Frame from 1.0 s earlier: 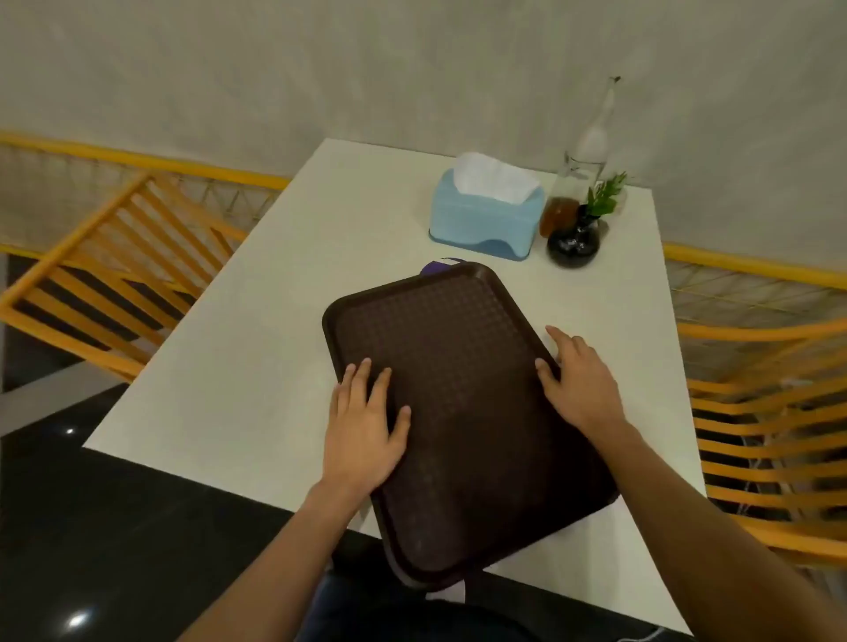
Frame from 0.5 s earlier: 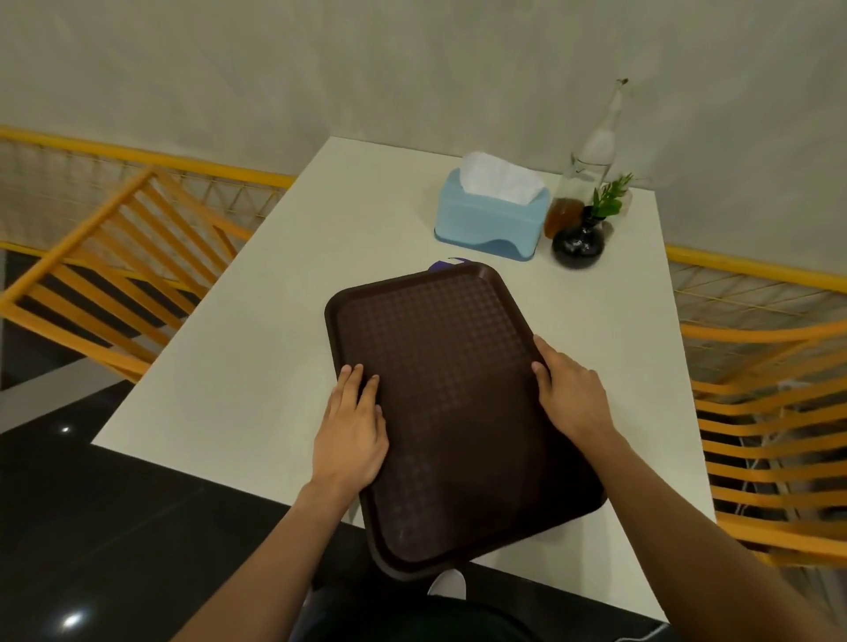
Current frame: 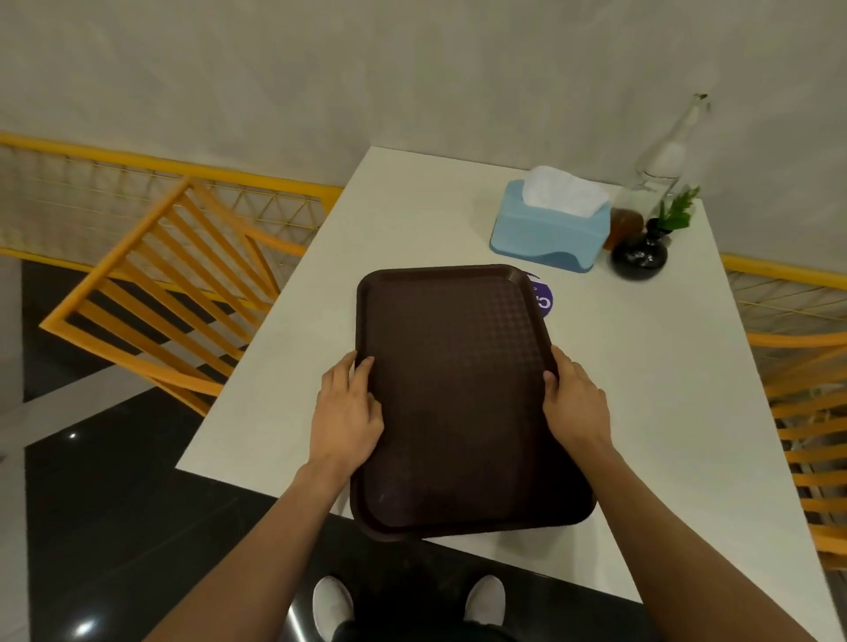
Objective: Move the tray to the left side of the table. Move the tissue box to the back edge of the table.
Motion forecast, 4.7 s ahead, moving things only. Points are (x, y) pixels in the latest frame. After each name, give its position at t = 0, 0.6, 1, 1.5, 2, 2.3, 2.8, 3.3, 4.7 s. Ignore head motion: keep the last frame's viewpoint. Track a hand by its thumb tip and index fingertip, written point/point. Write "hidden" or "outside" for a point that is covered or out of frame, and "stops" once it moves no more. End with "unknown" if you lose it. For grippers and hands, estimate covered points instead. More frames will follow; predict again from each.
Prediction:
dark brown plastic tray: (459, 387) (385, 366) (384, 354) (387, 320) (372, 338) (376, 345) (378, 342) (376, 342) (372, 327)
left hand: (369, 395)/(365, 361) (280, 360)/(282, 333) (285, 342)/(287, 312) (294, 304)/(294, 279) (273, 328)/(272, 292) (276, 334)/(276, 298) (279, 329)/(278, 295) (278, 331)/(278, 297) (422, 270)/(425, 237)
right hand: (548, 372)/(553, 348) (460, 377)/(480, 352) (439, 360)/(479, 335) (439, 322)/(476, 303) (433, 351)/(461, 331) (447, 362)/(464, 342) (451, 360)/(468, 339) (448, 360)/(466, 340) (541, 314)/(554, 302)

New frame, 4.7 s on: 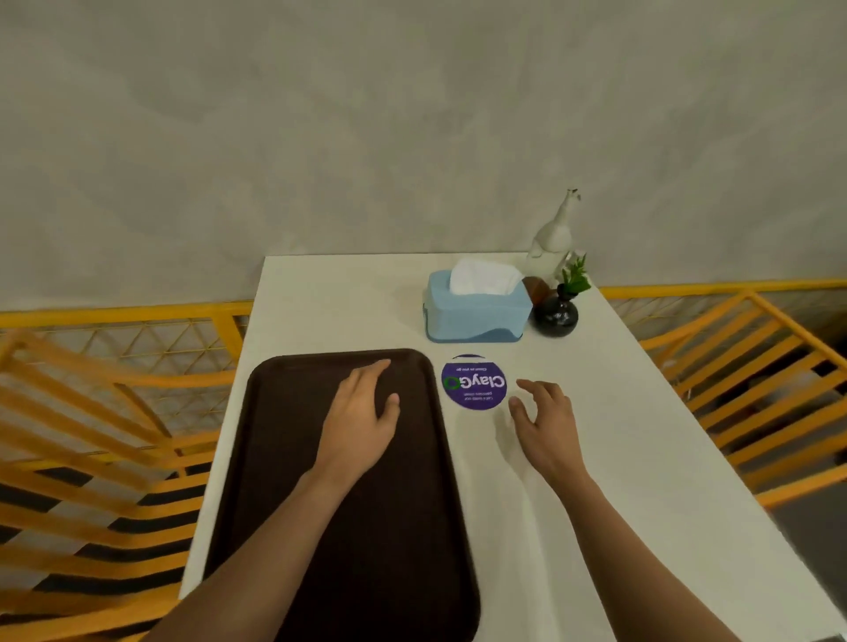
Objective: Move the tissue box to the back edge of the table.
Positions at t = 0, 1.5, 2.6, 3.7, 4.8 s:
light blue tissue box: (478, 304) (465, 292) (297, 278) (307, 252) (308, 251)
left hand: (394, 396)/(386, 359) (451, 317)/(423, 301) (271, 304)/(249, 290) (280, 281)/(256, 261) (277, 280)/(252, 262)
right hand: (514, 401)/(518, 384) (493, 325)/(504, 304) (322, 308)/(347, 289) (334, 274)/(351, 263) (335, 273)/(353, 266)

